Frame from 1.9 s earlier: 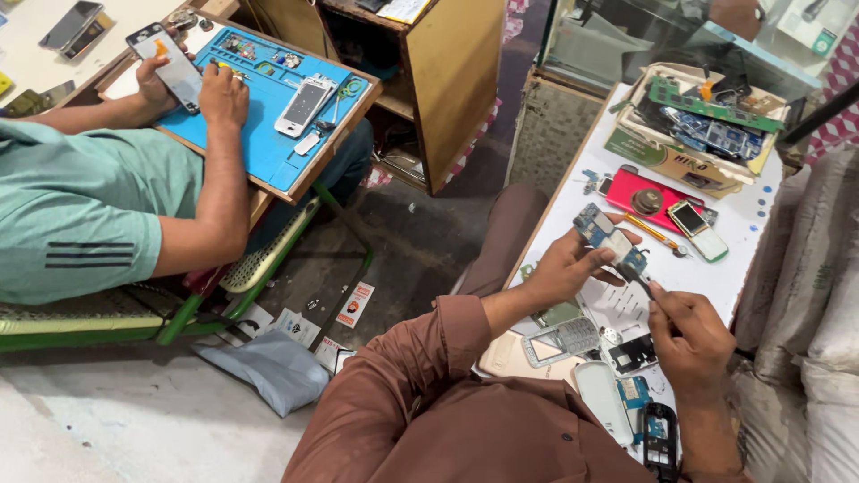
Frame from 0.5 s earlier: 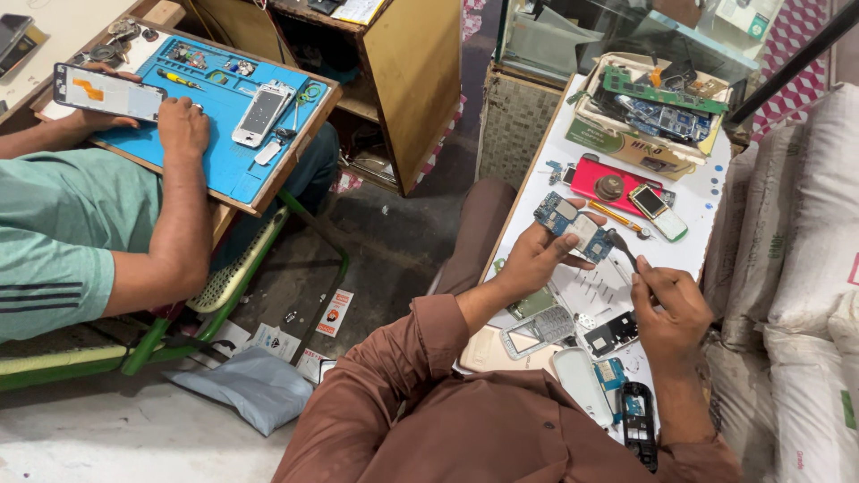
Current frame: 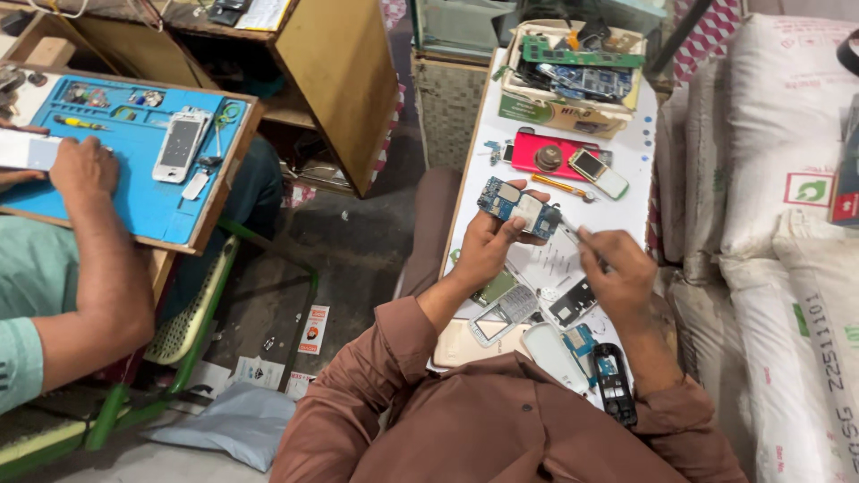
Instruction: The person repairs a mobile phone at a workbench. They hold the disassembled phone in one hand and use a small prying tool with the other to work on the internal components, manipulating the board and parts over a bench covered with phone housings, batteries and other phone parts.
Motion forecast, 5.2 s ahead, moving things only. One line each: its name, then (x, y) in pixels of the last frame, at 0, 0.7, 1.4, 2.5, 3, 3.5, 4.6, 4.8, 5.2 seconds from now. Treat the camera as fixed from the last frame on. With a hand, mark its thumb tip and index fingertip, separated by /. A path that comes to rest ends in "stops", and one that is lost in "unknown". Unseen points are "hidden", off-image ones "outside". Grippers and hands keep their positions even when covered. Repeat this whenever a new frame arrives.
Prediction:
blue phone circuit board: (519, 209) (521, 207) (521, 205) (521, 206) (524, 209) (523, 207) (542, 224) stops
thin dark prying tool: (585, 247) (567, 246) (585, 243) (577, 246) (570, 243) (568, 243) hidden hidden hidden
left hand: (521, 217)/(525, 184) (523, 217)/(525, 182) (523, 213)/(525, 180) (523, 214)/(526, 181) (526, 216)/(529, 182) (524, 215)/(529, 181) (541, 239)/(547, 200) (546, 237)/(550, 198) (544, 229)/(551, 208)
right hand: (580, 247)/(580, 230) (567, 253)/(564, 234) (576, 242)/(577, 221) (570, 246)/(571, 227) (568, 249)/(569, 228) (567, 251)/(569, 231) (561, 261)/(577, 224) (562, 260)/(577, 224) (571, 254)/(581, 227)

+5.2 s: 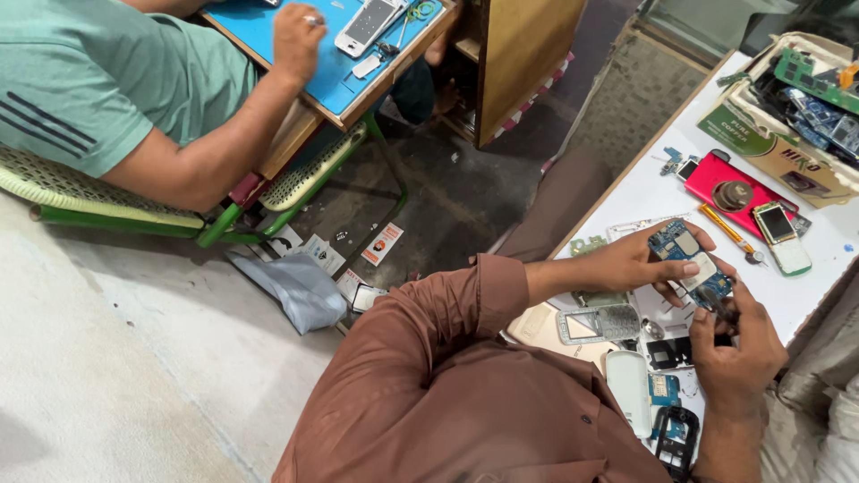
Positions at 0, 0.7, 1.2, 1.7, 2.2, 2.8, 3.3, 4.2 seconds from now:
blue phone circuit board: (691, 266) (710, 267) (769, 280) (736, 272) (732, 275) (726, 281) (729, 274) (727, 274)
thin dark prying tool: hidden (731, 296) (771, 301) (763, 298) (768, 305) (736, 302) (749, 300) (735, 309)
left hand: (693, 268)/(710, 250) (699, 263)/(734, 259) (746, 262)/(783, 273) (724, 274)/(753, 262) (721, 269)/(749, 269) (720, 270)/(749, 271) (720, 271)/(756, 264) (721, 272)/(745, 261)
right hand: (702, 308)/(731, 286) (725, 305)/(740, 287) (769, 311)/(760, 309) (756, 310)/(762, 297) (755, 311)/(760, 300) (736, 299)/(750, 300) (745, 301)/(752, 297) (733, 297)/(744, 291)

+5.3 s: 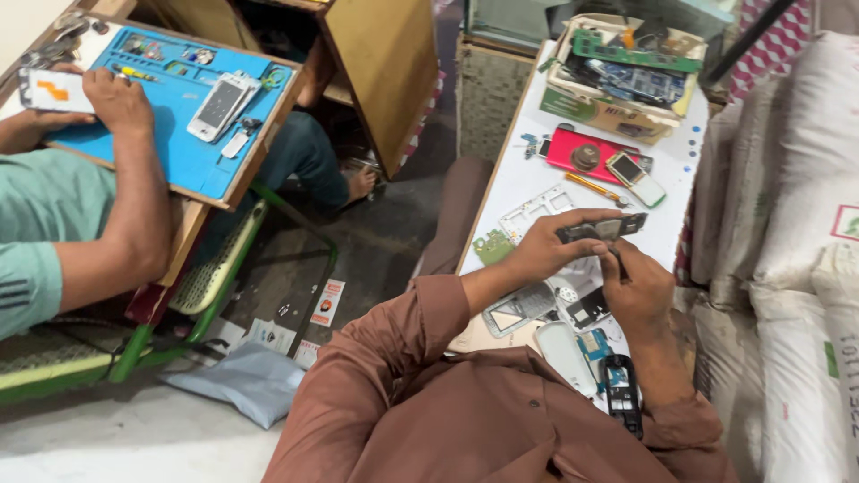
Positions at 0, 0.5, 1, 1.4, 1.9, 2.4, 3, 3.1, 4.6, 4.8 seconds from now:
left hand: (602, 249)/(614, 216) (605, 245)/(616, 203) (609, 247)/(627, 211) (608, 242)/(627, 209) (601, 236)/(626, 210) (600, 235)/(622, 210) (593, 228)/(617, 210) stops
right hand: (599, 250)/(608, 243) (597, 259)/(603, 248) (607, 246)/(614, 240) (605, 249)/(610, 239) (606, 249)/(612, 237) (610, 246)/(617, 234) (606, 245)/(614, 236) (606, 245)/(614, 235) (611, 246)/(620, 234) (618, 241)/(627, 234)

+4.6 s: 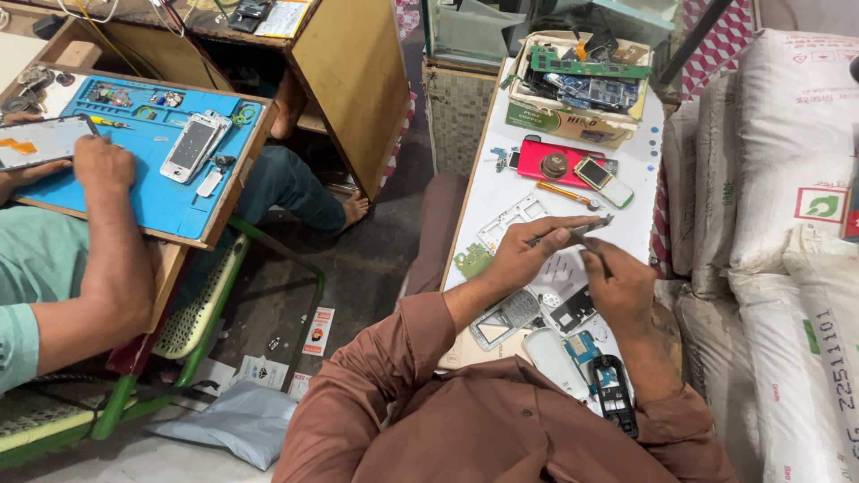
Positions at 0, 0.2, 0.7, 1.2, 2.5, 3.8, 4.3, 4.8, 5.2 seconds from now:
thin dark prying tool: (589, 247) (598, 245) (594, 241) (612, 233) hidden hidden hidden hidden hidden
left hand: (567, 233)/(590, 221) (564, 231)/(586, 217) (568, 230)/(585, 217) (572, 234)/(585, 217) (541, 226)/(565, 225) (538, 217)/(564, 219) (541, 213)/(566, 216) (547, 207)/(573, 212) (544, 205)/(570, 206)
right hand: (586, 250)/(593, 237) (593, 245)/(600, 237) (592, 246)/(598, 235) (605, 238)/(612, 225) (597, 269)/(580, 235) (601, 259)/(591, 242) (602, 252)/(591, 239) (583, 260)/(568, 240) (602, 249)/(589, 231)

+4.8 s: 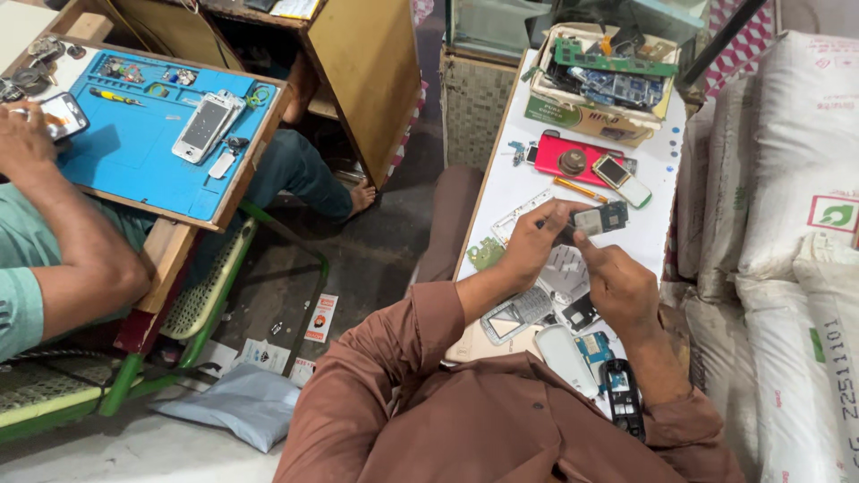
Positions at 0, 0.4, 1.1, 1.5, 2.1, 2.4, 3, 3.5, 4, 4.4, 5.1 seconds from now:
blue phone circuit board: (592, 220) (588, 213) (586, 218) (588, 218) (597, 235) (601, 241) (596, 241) (603, 236) (607, 244) stops
left hand: (562, 204)/(587, 210) (560, 202)/(585, 204) (558, 206)/(582, 210) (579, 215)/(588, 207) (600, 241)/(598, 220) (604, 246)/(603, 221) (595, 236)/(613, 200) (611, 255)/(610, 201) (607, 255)/(612, 210) stops
right hand: (595, 259)/(581, 238) (616, 249)/(604, 230) (623, 251)/(623, 224) (627, 247)/(620, 222) (610, 242)/(609, 217) (628, 252)/(619, 227) (628, 249)/(613, 215) (629, 249)/(620, 221) (630, 248)/(625, 217) (619, 245)/(617, 224) (624, 247)/(621, 225)

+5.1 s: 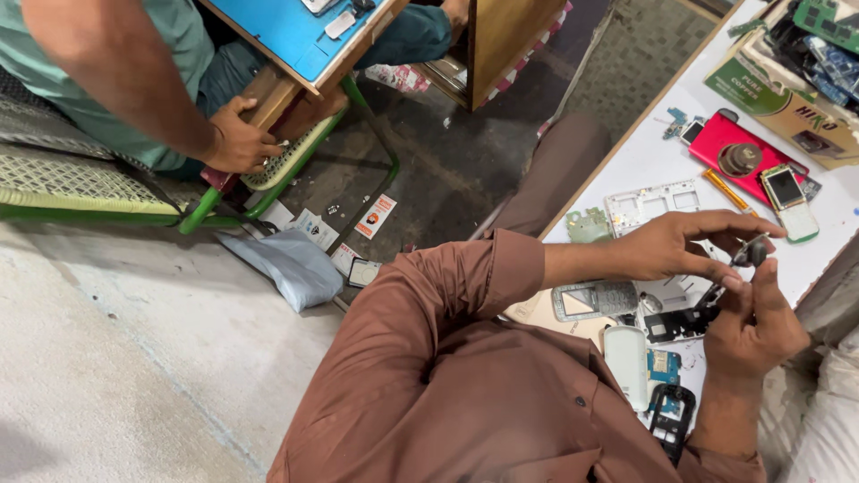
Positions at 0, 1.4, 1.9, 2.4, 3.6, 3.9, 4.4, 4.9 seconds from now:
blue phone circuit board: (733, 272) (771, 276) (730, 274) (732, 263) (762, 265) (758, 265) (736, 260) (733, 240)
left hand: (729, 284)/(765, 234) (753, 269)/(772, 185) (347, 84)/(318, 66) (115, 131)/(39, 186) (375, 99)/(359, 101) (641, 188)/(651, 150) (722, 256)/(763, 211) (708, 247)/(746, 195)
right hand: (754, 282)/(768, 258) (729, 287)/(768, 269) (702, 281)/(748, 253) (702, 274)/(734, 257) (736, 285)/(748, 276) (724, 285)/(756, 267) (700, 273)/(748, 257) (786, 278)/(806, 258)

